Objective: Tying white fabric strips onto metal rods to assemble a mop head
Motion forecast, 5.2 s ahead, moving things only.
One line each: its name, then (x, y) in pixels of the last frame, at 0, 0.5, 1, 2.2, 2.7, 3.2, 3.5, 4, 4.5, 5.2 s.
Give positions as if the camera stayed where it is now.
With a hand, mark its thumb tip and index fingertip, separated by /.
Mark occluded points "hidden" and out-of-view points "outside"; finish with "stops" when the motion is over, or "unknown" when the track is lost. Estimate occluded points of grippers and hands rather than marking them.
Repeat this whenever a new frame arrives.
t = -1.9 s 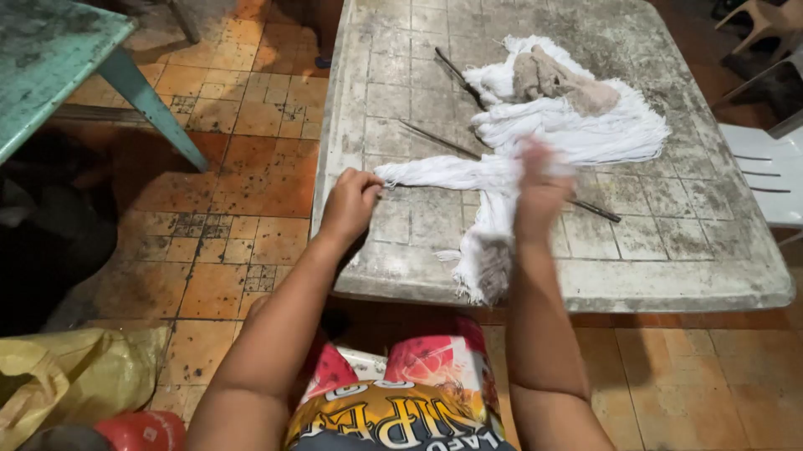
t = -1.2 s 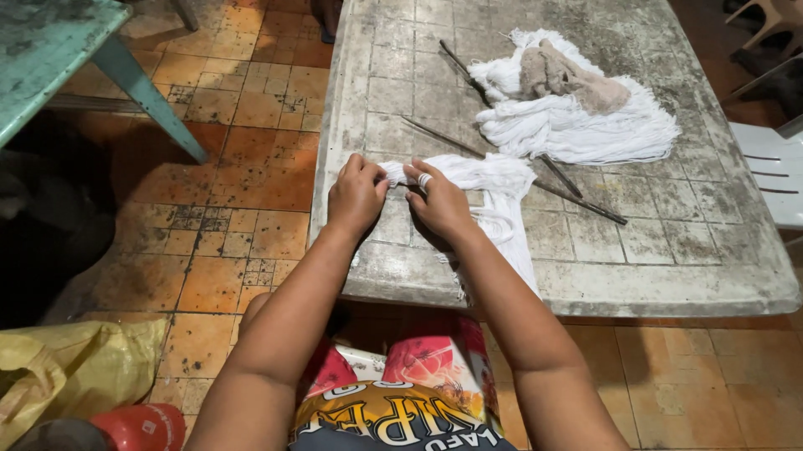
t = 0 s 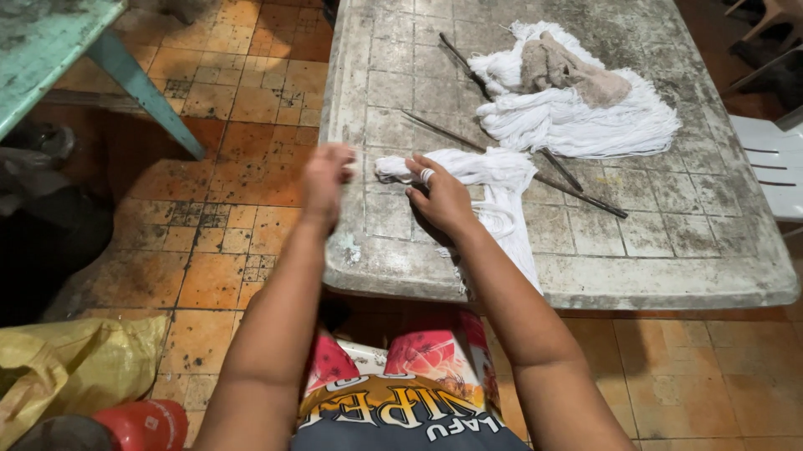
small bunch of looped white strings: (483, 210) (464, 165) (477, 235) (494, 228) (488, 223) (464, 235) (424, 278) (469, 232) (467, 230) (466, 251)
single white string: (361, 168) (183, 198) (427, 194) (425, 200) (408, 225) (423, 232) (422, 256) (424, 221) (429, 220) (444, 237)
left hand: (348, 150)/(348, 151) (289, 187)/(287, 181) (389, 198)/(392, 191) (368, 197)/(359, 195) (342, 217)/(342, 213) (424, 233)/(424, 227) (438, 257)/(441, 247) (424, 222)/(422, 215) (424, 220)/(422, 215) (438, 233)/(439, 231)
right hand: (408, 193)/(406, 160) (426, 175)/(435, 147) (476, 193)/(477, 193) (507, 190)/(507, 192) (485, 199)/(486, 191) (427, 231)/(427, 229) (414, 231)/(389, 230) (431, 223)/(433, 220) (441, 219)/(437, 216) (454, 249)/(460, 163)

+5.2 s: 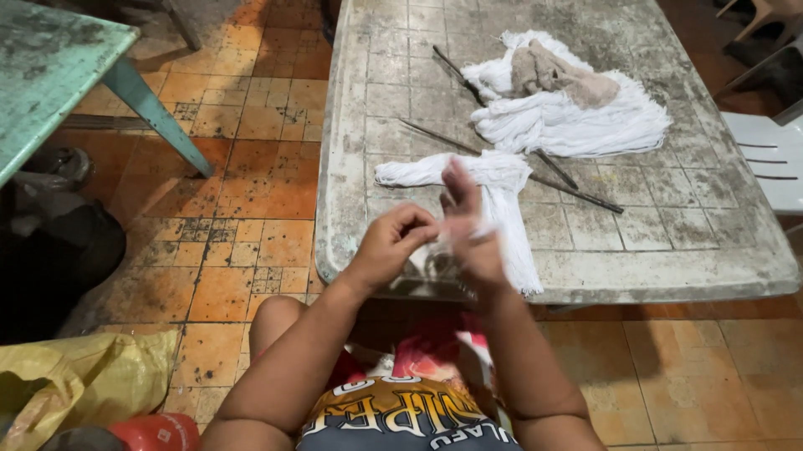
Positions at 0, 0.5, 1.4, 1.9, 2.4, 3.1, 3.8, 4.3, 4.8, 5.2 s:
small bunch of looped white strings: (462, 241) (475, 191) (460, 194) (466, 241) (471, 232) (470, 233) (482, 222) (465, 221) (452, 218) (464, 221)
single white string: hidden hidden (322, 192) (414, 205) (411, 220) (413, 216) (407, 231) (427, 214) (424, 208) (429, 213)
left hand: (436, 229)/(437, 227) (372, 180)/(369, 177) (297, 186)/(297, 181) (387, 206)/(392, 201) (354, 242)/(355, 237) (354, 218)/(349, 216) (357, 206)/(352, 203) (424, 218)/(424, 212) (421, 207)/(420, 203) (423, 220)/(420, 216)
right hand: (449, 237)/(453, 160) (464, 165)/(461, 151) (426, 197)/(428, 167) (457, 202)/(456, 202) (501, 193)/(499, 193) (494, 197)/(493, 198) (464, 201)/(468, 199) (430, 213)/(430, 210) (426, 214)/(426, 212) (436, 213)/(436, 210)

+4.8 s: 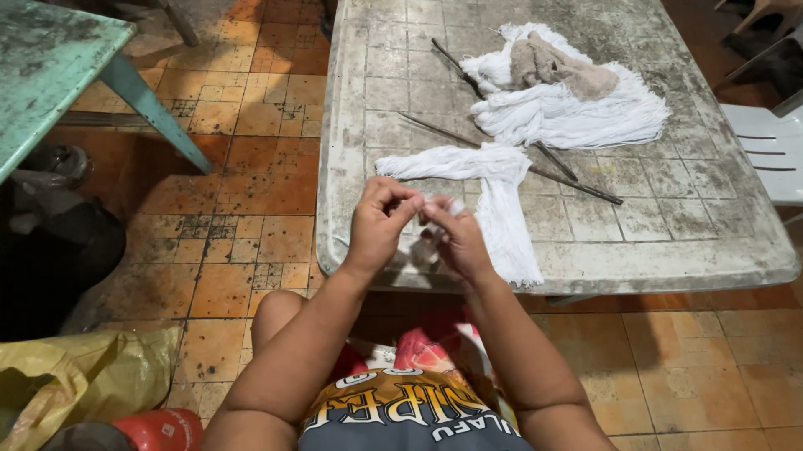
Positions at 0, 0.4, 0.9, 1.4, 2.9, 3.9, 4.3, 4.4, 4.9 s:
small bunch of looped white strings: (452, 210) (465, 213) (469, 215) (453, 225) (484, 209) (476, 225) stops
single white string: (424, 200) (430, 206) (428, 209) (440, 236) hidden hidden hidden hidden hidden
single white string: hidden hidden hidden hidden (198, 174) (410, 200) (420, 234) (418, 232) (402, 205)
left hand: (421, 199)/(420, 196) (424, 212)/(421, 208) (426, 210)/(426, 205) (439, 237)/(447, 226) (143, 121)/(139, 128) (339, 201)/(340, 196) (371, 247)/(367, 243) (371, 244)/(362, 242) (343, 199)/(335, 198)
right hand: (426, 207)/(426, 205) (436, 205)/(437, 203) (437, 206)/(438, 208) (435, 219)/(433, 185) (417, 197)/(429, 155) (501, 185)/(501, 187) (500, 186)/(502, 189) (500, 186)/(502, 190) (473, 196)/(476, 196)

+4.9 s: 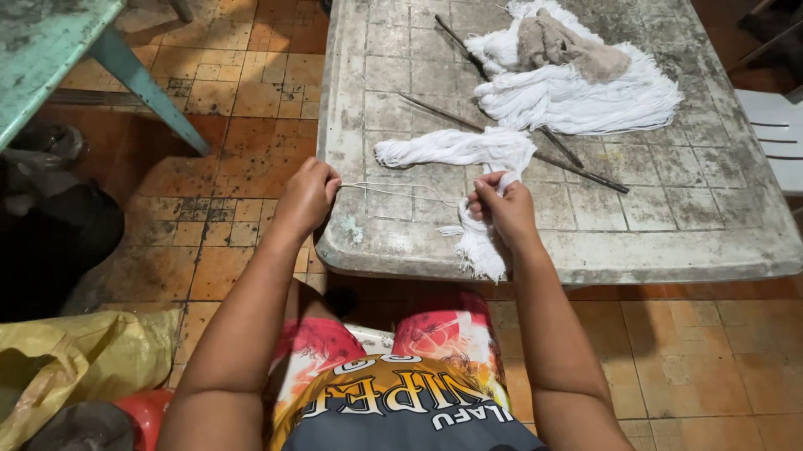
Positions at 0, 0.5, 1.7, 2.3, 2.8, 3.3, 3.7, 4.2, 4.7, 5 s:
small bunch of looped white strings: (472, 213) (477, 212) (438, 209) (464, 207) (463, 208) (453, 216) (454, 232) (518, 173) (450, 159) (445, 163)
single white string: (401, 190) (410, 191) (414, 209) (424, 196) (422, 206) (437, 206) (430, 233) hidden hidden hidden
left hand: (341, 183)/(333, 182) (342, 183)/(339, 181) (421, 215)/(421, 207) (421, 197)/(417, 190) (419, 204)/(421, 203) (424, 206)/(423, 199) (442, 222)/(436, 218) (368, 189)/(370, 186) (398, 161)/(395, 157) (397, 162)/(394, 160)
right hand: (475, 182)/(479, 182) (504, 170)/(500, 173) (421, 210)/(417, 214) (433, 200)/(434, 195) (427, 206)/(433, 199) (465, 196)/(458, 204) (421, 244)/(421, 224) (543, 134)/(553, 107) (433, 170)/(428, 138) (428, 174)/(422, 144)

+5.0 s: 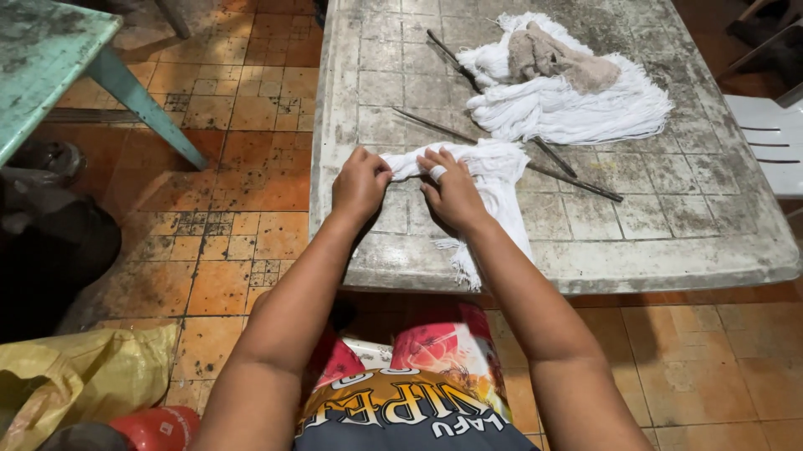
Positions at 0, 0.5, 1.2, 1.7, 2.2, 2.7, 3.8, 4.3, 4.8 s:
small bunch of looped white strings: (439, 175) (440, 176) (464, 208) (472, 222) (471, 224) (476, 225) (443, 240) (415, 243) (448, 228)
single white string: hidden (243, 162) (429, 202) (402, 195) (418, 212) (424, 199) (403, 229) (404, 229) (411, 227)
left hand: (392, 176)/(388, 173) (180, 138)/(180, 167) (422, 203)/(426, 198) (316, 201)/(317, 196) (366, 211)/(360, 210) (366, 195)/(355, 191) (403, 232)/(403, 226) (407, 230)/(407, 223) (410, 232)/(407, 226)
right hand: (422, 187)/(416, 157) (420, 190)/(420, 160) (439, 207)/(441, 208) (508, 181)/(505, 182) (505, 183)/(503, 185) (515, 182)/(509, 184) (406, 229)/(407, 226) (402, 238)/(397, 238) (418, 221)/(417, 218)

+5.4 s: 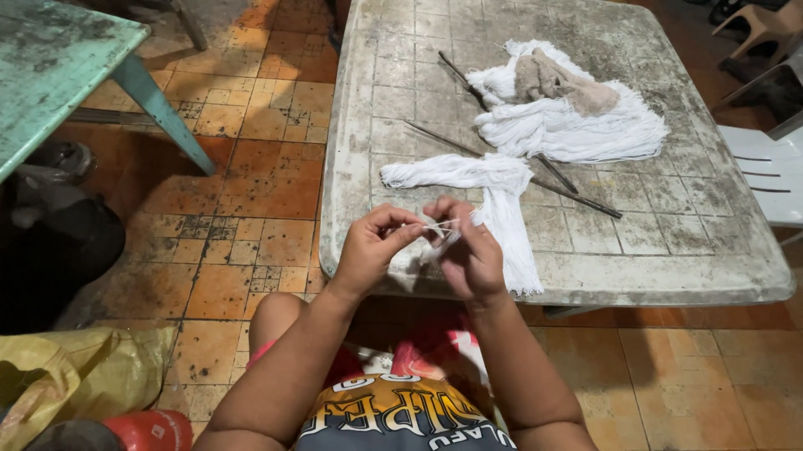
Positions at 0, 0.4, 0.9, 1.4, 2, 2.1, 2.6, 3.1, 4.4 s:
small bunch of looped white strings: (449, 241) (493, 242) (486, 299) (479, 356) (447, 245) (440, 233) (405, 193) (452, 247) (483, 251)
single white string: (437, 227) (455, 247) hidden hidden hidden hidden hidden hidden hidden
single white string: hidden hidden hidden hidden (403, 154) (394, 155) (291, 144) (422, 193) (433, 220)
left hand: (425, 227)/(423, 220) (436, 240)/(436, 236) (377, 180)/(383, 179) (409, 166)/(404, 163) (389, 152)/(386, 149) (359, 143)/(355, 144) (342, 158)/(346, 161) (355, 180)/(352, 168) (366, 214)/(356, 208)
right hand: (459, 217)/(449, 225) (487, 235)/(487, 195) unknown

